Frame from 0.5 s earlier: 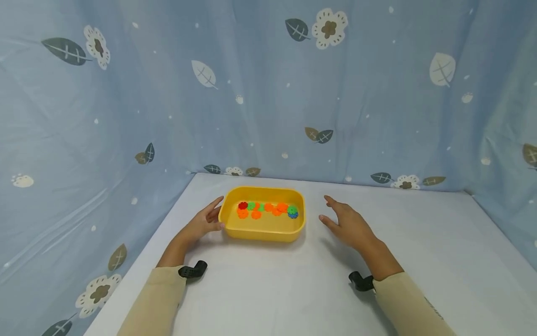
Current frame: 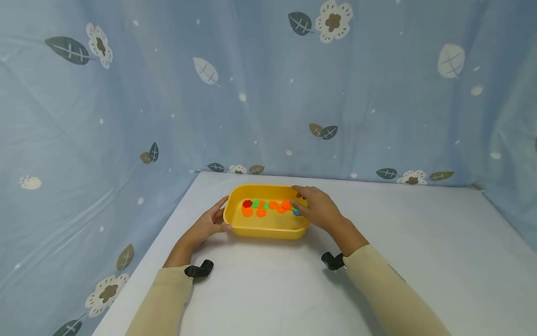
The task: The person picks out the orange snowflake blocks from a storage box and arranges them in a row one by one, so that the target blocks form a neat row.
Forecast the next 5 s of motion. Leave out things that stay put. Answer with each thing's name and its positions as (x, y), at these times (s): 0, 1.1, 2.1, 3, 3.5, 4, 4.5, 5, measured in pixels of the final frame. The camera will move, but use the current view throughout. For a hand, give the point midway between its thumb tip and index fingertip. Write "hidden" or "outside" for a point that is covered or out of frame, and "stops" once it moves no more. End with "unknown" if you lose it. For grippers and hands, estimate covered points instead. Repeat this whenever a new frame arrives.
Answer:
orange snowflake block: (261, 213) (261, 213) (260, 210) (264, 201) (281, 195) (296, 189) (317, 190) (326, 200)
right hand: (290, 197) (256, 214) (256, 214) (264, 202) (280, 195) (297, 188) (317, 189) (328, 200)

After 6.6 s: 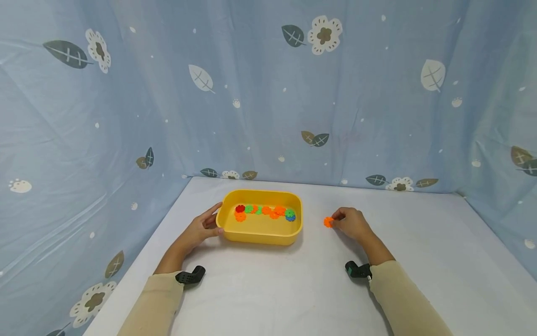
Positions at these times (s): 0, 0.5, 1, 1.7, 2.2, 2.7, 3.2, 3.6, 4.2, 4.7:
orange snowflake block: (279, 210) (279, 210) (279, 210) (279, 210) (279, 210) (276, 212) (272, 213) (269, 215) stops
right hand: (332, 223) (332, 224) (323, 214) (296, 199) (280, 202) (268, 208) (268, 213) (270, 215) (268, 219) (266, 215)

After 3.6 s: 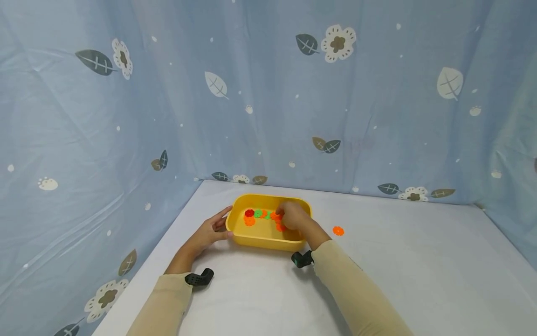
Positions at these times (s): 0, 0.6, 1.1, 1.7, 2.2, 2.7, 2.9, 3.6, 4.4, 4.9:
orange snowflake block: (279, 219) (278, 222) (277, 218) (279, 214) (292, 207) (308, 207) (310, 208) (329, 214) (348, 224) (352, 229)
right hand: (279, 220) (277, 224) (276, 220) (280, 212) (291, 208) (307, 207) (311, 207) (330, 214) (350, 223) (354, 229)

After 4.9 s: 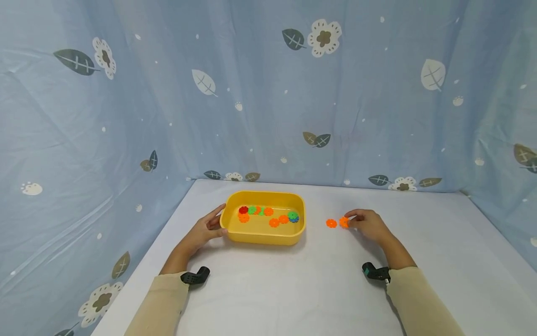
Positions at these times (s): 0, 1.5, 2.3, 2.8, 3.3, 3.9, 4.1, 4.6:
right hand: (346, 222) (346, 225) (326, 209) (303, 204) (281, 208) (269, 217) (269, 221) (273, 222)

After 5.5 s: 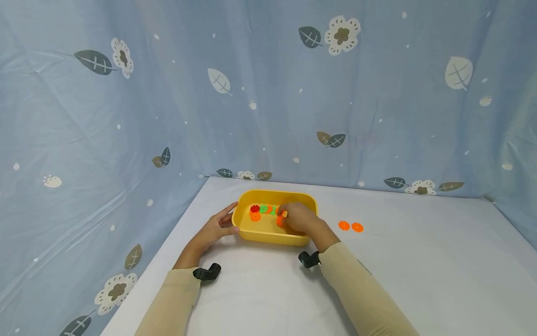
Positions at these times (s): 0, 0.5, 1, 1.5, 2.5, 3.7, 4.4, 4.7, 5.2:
orange snowflake block: (281, 220) (281, 214) (291, 208) (308, 205) (339, 211) (369, 223) (373, 228) stops
right hand: (279, 221) (281, 216) (291, 210) (308, 205) (339, 211) (370, 224) (374, 229) stops

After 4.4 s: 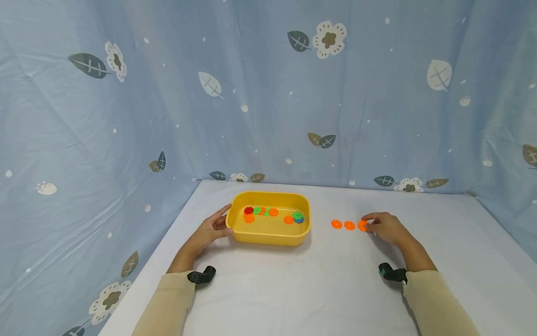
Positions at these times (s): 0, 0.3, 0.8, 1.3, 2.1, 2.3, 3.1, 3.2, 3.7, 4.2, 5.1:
orange snowflake block: (289, 219) (289, 219) (289, 219) (289, 219) (289, 219) (289, 219) (289, 219) (289, 219) (289, 219) (278, 223) (276, 222)
right hand: (365, 227) (365, 227) (365, 227) (359, 220) (323, 203) (316, 201) (288, 205) (284, 207) (272, 213) (271, 216) (276, 225)

